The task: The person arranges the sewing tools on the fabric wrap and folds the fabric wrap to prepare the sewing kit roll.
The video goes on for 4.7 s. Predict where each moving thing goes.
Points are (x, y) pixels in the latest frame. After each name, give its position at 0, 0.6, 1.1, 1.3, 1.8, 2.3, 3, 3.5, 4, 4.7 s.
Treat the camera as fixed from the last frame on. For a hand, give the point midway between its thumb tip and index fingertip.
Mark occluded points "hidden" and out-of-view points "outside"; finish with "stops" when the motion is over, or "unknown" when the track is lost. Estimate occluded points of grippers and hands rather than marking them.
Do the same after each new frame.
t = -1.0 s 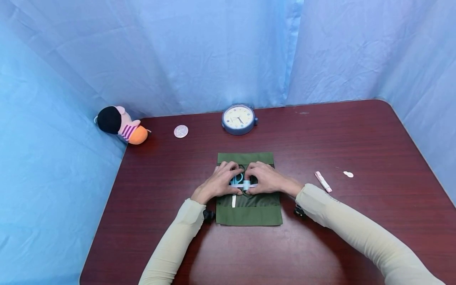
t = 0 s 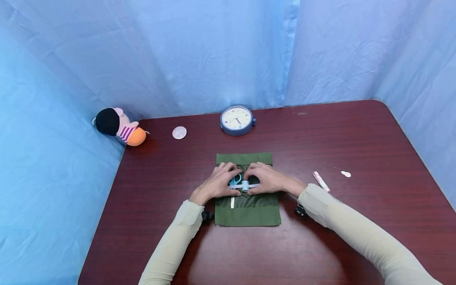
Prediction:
pink needle case: (321, 181) (321, 181) (321, 181) (321, 181) (321, 181) (321, 181) (323, 183) (323, 182) (320, 176) (300, 163)
left hand: (245, 182) (245, 182) (243, 184) (241, 187) (239, 190) unknown
right hand: (249, 186) (255, 180) (262, 179) (268, 177) (296, 163) (314, 172) (320, 179) (322, 178) (318, 170) (299, 157)

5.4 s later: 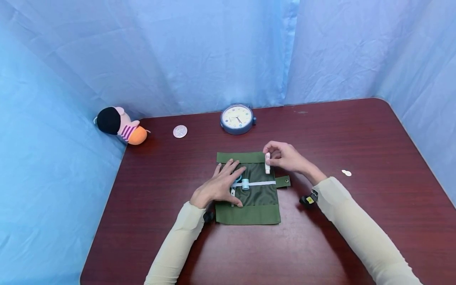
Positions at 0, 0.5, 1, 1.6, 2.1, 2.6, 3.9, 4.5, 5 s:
pink needle case: (267, 163) (258, 169) (257, 173) (255, 177) (255, 180) (255, 181) stops
right hand: (268, 158) (261, 163) (258, 167) (257, 170) (255, 174) (255, 171) (265, 163) (320, 150) (350, 166)

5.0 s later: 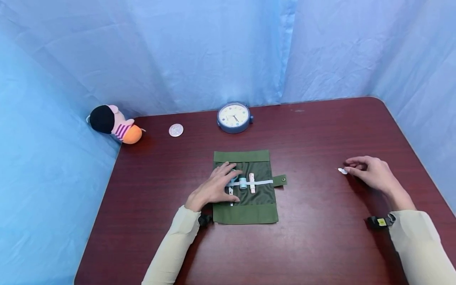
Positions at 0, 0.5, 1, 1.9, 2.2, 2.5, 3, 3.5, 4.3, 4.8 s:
small white needle threader: (343, 171) (343, 171) (341, 163) (278, 154) (268, 162) (263, 167) (261, 169) (261, 174) (259, 179) (259, 180)
right hand: (346, 165) (346, 172) (344, 161) (282, 152) (272, 159) (266, 163) (263, 166) (262, 170) (259, 172) (259, 173)

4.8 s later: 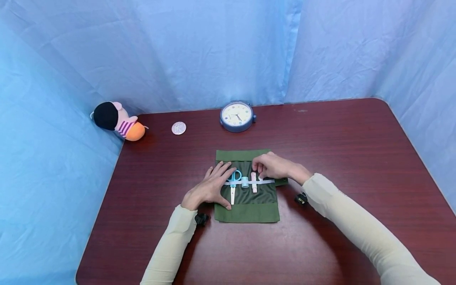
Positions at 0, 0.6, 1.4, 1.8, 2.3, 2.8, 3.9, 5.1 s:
green fabric wrap: (246, 188) (246, 188) (246, 188) (250, 185) (254, 183) (257, 184) (261, 184) (261, 179)
pink needle case: (254, 182) (254, 182) (254, 182) (257, 179) (260, 175) stops
small white needle threader: (261, 180) (261, 179) (261, 179) (263, 175) (262, 168) (258, 166) stops
light blue thread spool: (244, 182) (244, 182) (244, 182) (248, 181) (253, 179) (257, 181) stops
right hand: (261, 173) (264, 170) (270, 224) (282, 221) (292, 202) (295, 184) (295, 208) (295, 191)

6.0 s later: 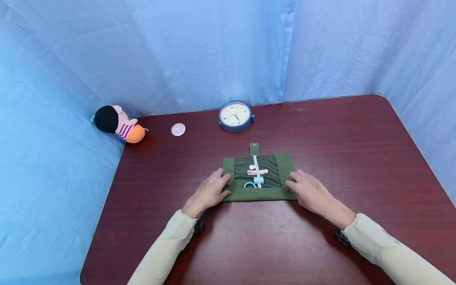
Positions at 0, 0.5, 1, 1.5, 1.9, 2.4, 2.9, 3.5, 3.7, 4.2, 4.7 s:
left hand: (234, 188) (239, 196) (236, 196) (233, 192) (234, 184) (234, 175) (236, 171) (234, 172) (237, 169) (244, 179) (249, 187)
right hand: (294, 188) (291, 194) (291, 191) (291, 191) (291, 181) (286, 171) (286, 168) (284, 166) (281, 167) (271, 180) (271, 187)

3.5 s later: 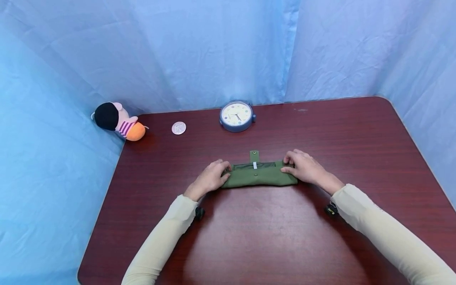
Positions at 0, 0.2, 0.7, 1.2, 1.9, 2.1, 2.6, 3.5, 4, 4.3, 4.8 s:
left hand: (235, 172) (238, 169) (244, 180) (249, 188) (256, 190) (256, 190) unknown
right hand: (285, 167) (282, 167) (272, 180) (271, 188) (274, 185) (272, 177) (256, 153) (258, 166) (259, 171) (260, 172) (260, 175)

